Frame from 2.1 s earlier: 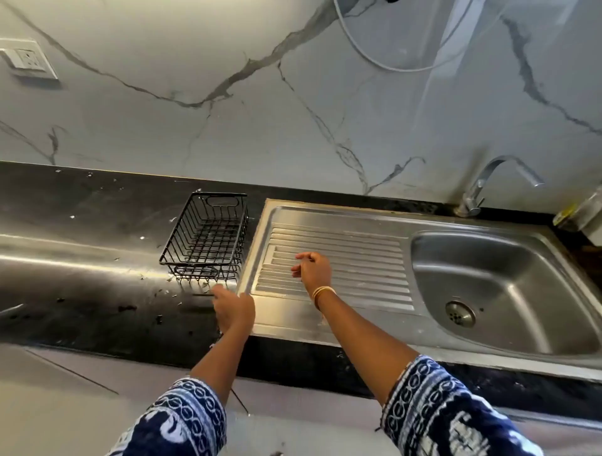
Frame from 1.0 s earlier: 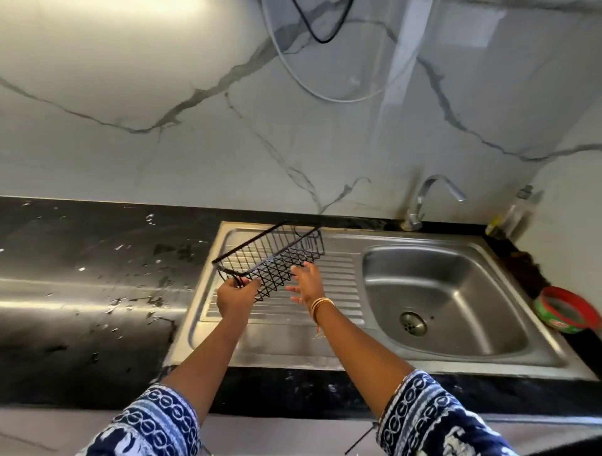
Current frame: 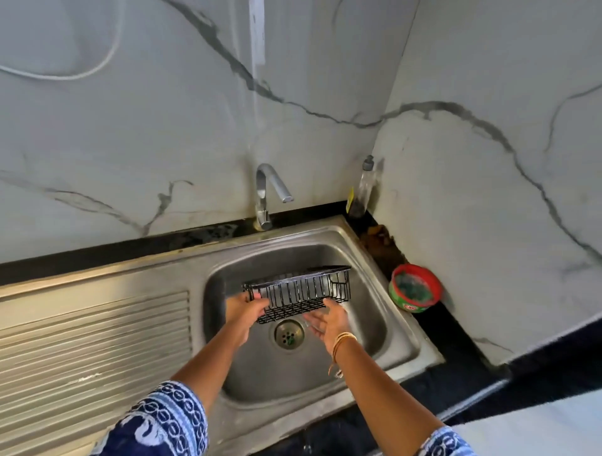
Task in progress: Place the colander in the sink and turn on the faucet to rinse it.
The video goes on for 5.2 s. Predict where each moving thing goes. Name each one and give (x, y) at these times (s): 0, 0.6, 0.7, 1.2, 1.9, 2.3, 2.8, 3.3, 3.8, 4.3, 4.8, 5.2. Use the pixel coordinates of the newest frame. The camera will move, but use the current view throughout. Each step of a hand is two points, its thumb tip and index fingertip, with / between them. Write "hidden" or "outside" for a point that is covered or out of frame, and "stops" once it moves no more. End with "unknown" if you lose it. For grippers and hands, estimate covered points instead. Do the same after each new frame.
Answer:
black wire basket colander: (298, 292) (291, 294) (292, 295) (293, 307) (285, 300) (285, 300) (287, 299) (292, 299) (291, 276) (302, 263) (290, 255) (279, 252)
chrome faucet lever: (260, 212) (260, 212) (260, 212) (260, 212) (260, 212) (259, 219) (255, 227) stops
left hand: (267, 304)/(264, 302) (260, 320)/(258, 312) (255, 328)/(255, 317) (251, 337)/(255, 333) (232, 285)/(222, 250) (229, 297)/(223, 252) (247, 308)/(235, 301) (244, 311)/(256, 327) (247, 268)/(256, 276) (263, 250)/(265, 259) (246, 252)/(243, 268) (241, 263)/(244, 279)
right hand: (325, 302)/(322, 303) (334, 305)/(317, 317) (337, 310)/(318, 324) (341, 316)/(323, 331) (253, 245)/(274, 222) (248, 264)/(247, 224) (309, 297)/(318, 286) (349, 304)/(337, 309) (336, 273)/(331, 271) (348, 273)/(343, 268) (336, 247)/(333, 236) (316, 231)/(314, 219)

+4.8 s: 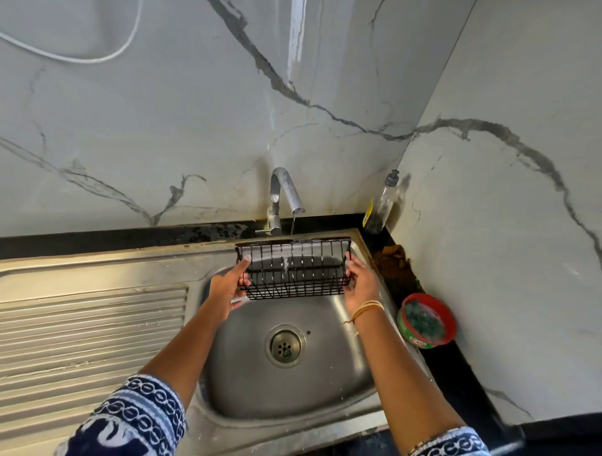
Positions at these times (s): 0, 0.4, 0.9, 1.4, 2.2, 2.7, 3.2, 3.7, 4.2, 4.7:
black wire basket colander: (294, 270) (283, 265) (282, 270) (294, 265) (296, 276) (294, 280) (290, 272) (298, 271) (288, 263) (276, 274)
left hand: (248, 260)/(244, 275) (242, 270)/(245, 287) (245, 287)/(248, 296) (252, 251)/(244, 266) (285, 243)/(273, 249) (286, 257)/(295, 251) (255, 250)/(250, 262) (290, 241)/(274, 252) (254, 246)/(257, 257) (284, 235)/(272, 251)
right hand: (345, 267)/(344, 254) (325, 248)/(325, 234) (304, 244)/(303, 232) (342, 259)/(344, 247) (335, 288)/(344, 281) (295, 259)/(312, 258) (320, 263)/(320, 262) (339, 273)/(332, 277) (317, 254)/(311, 258) (289, 249)/(311, 235)

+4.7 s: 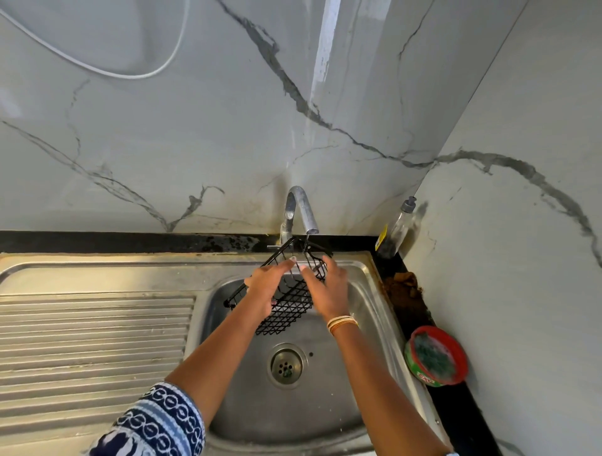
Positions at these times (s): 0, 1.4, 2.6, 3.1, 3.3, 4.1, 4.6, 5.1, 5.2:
black wire basket colander: (285, 291) (310, 285) (290, 284) (286, 275) (294, 273) (304, 266) (293, 276) (295, 293) (300, 298)
left hand: (296, 253)/(283, 267) (278, 262)/(258, 260) (264, 246)/(261, 251) (251, 244)/(239, 265) (273, 244)/(249, 261) (281, 251)/(265, 260) (254, 257)/(252, 267) (246, 287)/(256, 297) (247, 291)/(256, 299)
right hand: (300, 267)/(323, 255) (361, 303)/(344, 319) (324, 278)/(319, 284) (295, 261)/(308, 263) (303, 262)/(318, 258) (348, 254)/(361, 249) (335, 251)/(344, 244) (346, 284)/(359, 265) (357, 289)/(361, 278)

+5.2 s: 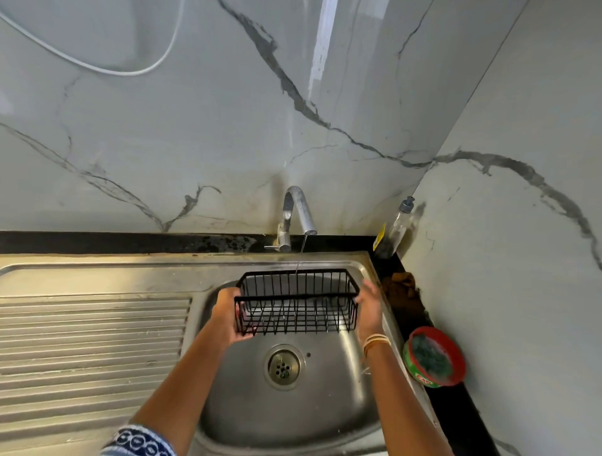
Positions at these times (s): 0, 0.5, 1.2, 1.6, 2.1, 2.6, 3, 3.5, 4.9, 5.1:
black wire basket colander: (297, 301) (283, 282) (310, 296) (316, 267) (282, 295) (285, 265) (296, 297) (274, 281) (284, 279) (268, 290)
left hand: (244, 294)/(253, 302) (216, 293)/(225, 275) (270, 261)/(267, 278) (266, 279)/(271, 262) (246, 264)/(240, 277) (238, 266)/(241, 252) (245, 276)/(246, 286) (229, 285)/(232, 281) (237, 298)/(240, 270) (229, 280)/(229, 277)
right hand: (355, 291)/(358, 280) (324, 298)/(329, 280) (354, 316)/(348, 311) (366, 262)/(362, 252) (338, 320)/(326, 323) (333, 289)/(326, 267) (359, 308)/(349, 307) (332, 298)/(323, 289) (334, 281)/(327, 279) (324, 327)/(313, 320)

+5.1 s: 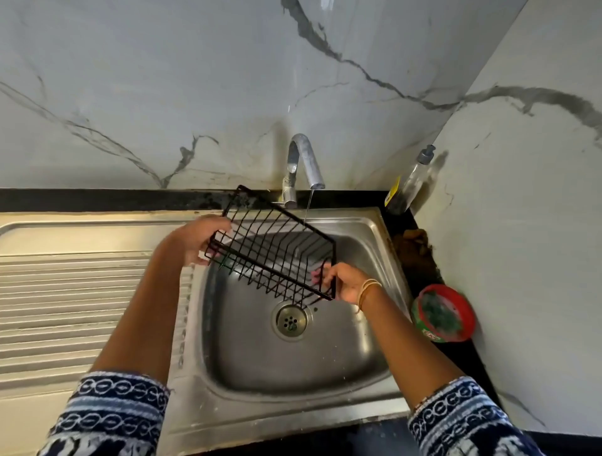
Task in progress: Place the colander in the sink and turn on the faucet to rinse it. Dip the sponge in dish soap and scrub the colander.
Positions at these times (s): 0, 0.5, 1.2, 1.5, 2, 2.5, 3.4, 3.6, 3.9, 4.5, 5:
black wire basket colander: (273, 248) (302, 260) (302, 259) (290, 262) (303, 300) (327, 305) (334, 303) (329, 302) (325, 293) (311, 272) (301, 278)
green sponge: (440, 315) (440, 315) (440, 315) (440, 315) (440, 315) (433, 308) (464, 295) (475, 297) (426, 273) (288, 306) (348, 240)
chrome faucet lever: (277, 203) (277, 203) (286, 191) stops
left hand: (232, 239)/(232, 235) (250, 286)/(253, 263) (247, 279)/(256, 257) (243, 281)/(247, 266) (269, 286)/(269, 303) (279, 296)/(289, 317) (292, 288)/(300, 306) (294, 290)/(300, 306) (280, 284)/(293, 301) (260, 273)/(283, 290) (268, 299)/(282, 293)
right hand: (331, 285)/(320, 278) (329, 203)/(330, 202) (288, 184)/(283, 193) (311, 204)/(302, 204) (328, 282)/(330, 284) (426, 307)/(436, 304) (474, 296)/(471, 293) (484, 295)/(477, 288) (434, 255)/(425, 256) (306, 304)/(287, 300) (353, 249)/(349, 236)

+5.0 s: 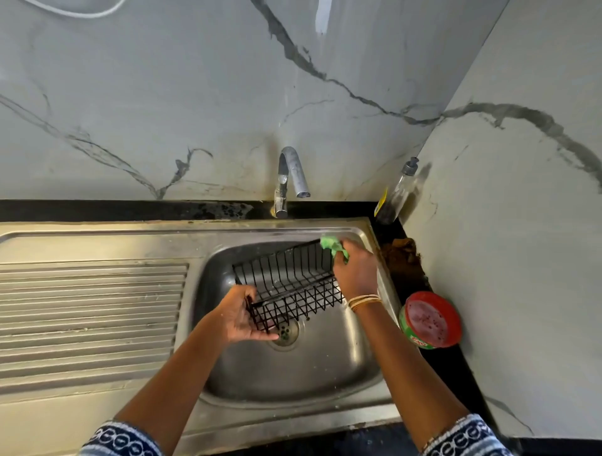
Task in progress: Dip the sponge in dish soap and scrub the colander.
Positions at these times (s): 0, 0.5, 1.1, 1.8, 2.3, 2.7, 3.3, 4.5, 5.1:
black wire basket colander: (290, 285) (313, 270) (292, 267) (291, 271) (288, 294) (315, 294) (296, 278) (297, 292) (289, 301)
green sponge: (333, 246) (286, 258) (306, 301) (309, 298) (304, 291) (264, 275) (302, 278) hidden (319, 245)
left hand: (257, 305)/(271, 300) (253, 307)/(262, 271) (242, 292)/(243, 262) (252, 288)/(245, 272) (253, 280)/(259, 297) (255, 276)/(276, 295) (248, 269)/(266, 284) (266, 255)/(269, 269) (269, 248)/(276, 277)
right hand: (340, 256)/(336, 244) (283, 266)/(286, 253) (315, 301)/(310, 297) (310, 293)/(300, 294) (317, 289)/(306, 277) (288, 287)/(268, 270) (326, 294)/(305, 275) (313, 248)/(329, 259) (343, 263)/(320, 241)

